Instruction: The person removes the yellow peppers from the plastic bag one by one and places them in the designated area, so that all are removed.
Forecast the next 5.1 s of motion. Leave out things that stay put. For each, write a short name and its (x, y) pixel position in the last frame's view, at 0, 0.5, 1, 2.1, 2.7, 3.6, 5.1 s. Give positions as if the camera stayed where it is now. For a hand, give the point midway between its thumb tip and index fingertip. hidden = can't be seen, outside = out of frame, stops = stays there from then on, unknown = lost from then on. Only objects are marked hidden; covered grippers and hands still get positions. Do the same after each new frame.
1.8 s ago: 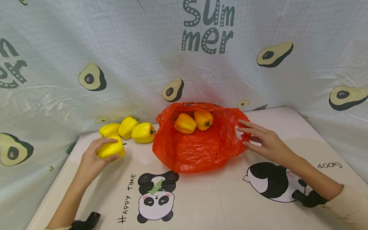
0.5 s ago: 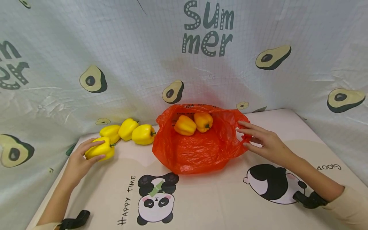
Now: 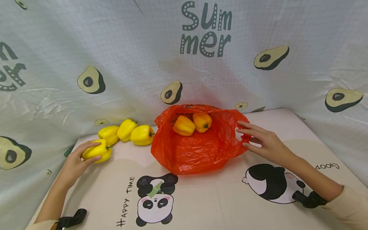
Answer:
left hand: (99, 150) (98, 150) (101, 150) (113, 140) (145, 130) (183, 126) (189, 124)
right hand: (238, 139) (237, 140) (237, 141) (236, 141) (235, 140) (234, 140) (230, 140)

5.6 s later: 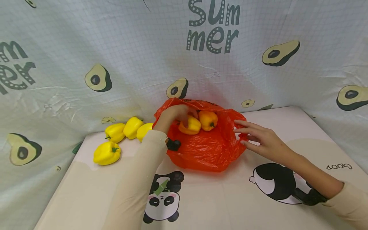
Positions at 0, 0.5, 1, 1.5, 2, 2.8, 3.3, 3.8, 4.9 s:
yellow bell pepper: (190, 125) (193, 126) (196, 128) (199, 127) (200, 129) (200, 127) (196, 126) (195, 122) (190, 123)
left hand: (190, 123) (194, 125) (195, 129) (203, 128) (203, 129) (200, 130) (197, 132) (196, 129) (191, 132)

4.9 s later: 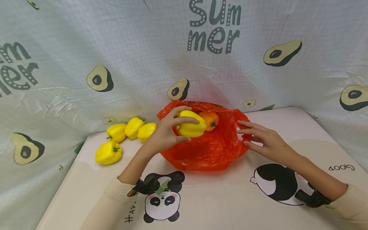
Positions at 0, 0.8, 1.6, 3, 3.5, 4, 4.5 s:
yellow bell pepper: (191, 124) (181, 134) (162, 143) (126, 139) (123, 138) stops
left hand: (192, 132) (182, 141) (162, 149) (127, 144) (122, 139) stops

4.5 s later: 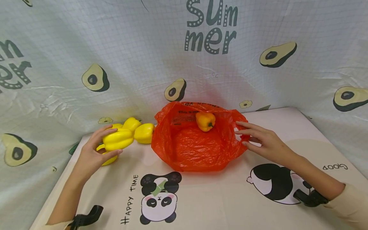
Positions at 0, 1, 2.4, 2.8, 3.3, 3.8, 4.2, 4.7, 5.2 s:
yellow bell pepper: (118, 139) (120, 139) (121, 140) (122, 139) (121, 136) (125, 140) (126, 142) (127, 141) (127, 144)
left hand: (118, 139) (118, 140) (119, 141) (120, 140) (119, 139) (121, 141) (121, 142) (124, 141) (124, 144)

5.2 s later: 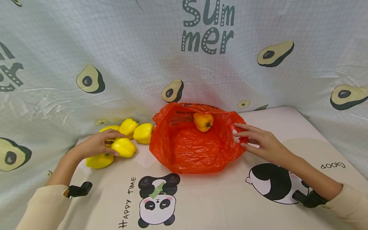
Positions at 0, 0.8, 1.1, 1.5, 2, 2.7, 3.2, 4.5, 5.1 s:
left hand: (121, 146) (121, 137) (129, 135) (145, 137) (164, 141) (179, 139) (188, 131) (203, 119) (206, 127)

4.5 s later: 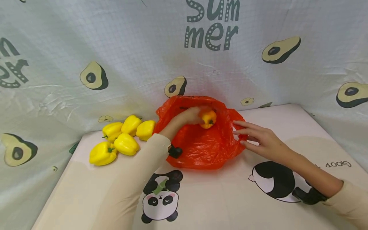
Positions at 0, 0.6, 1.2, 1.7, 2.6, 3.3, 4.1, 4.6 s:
yellow bell pepper: (208, 119) (206, 125) (205, 127) (184, 121) (157, 116) (142, 122) (140, 132) (142, 137)
left hand: (206, 117) (209, 125) (210, 130) (190, 126) (161, 120) (144, 122) (138, 133) (141, 138)

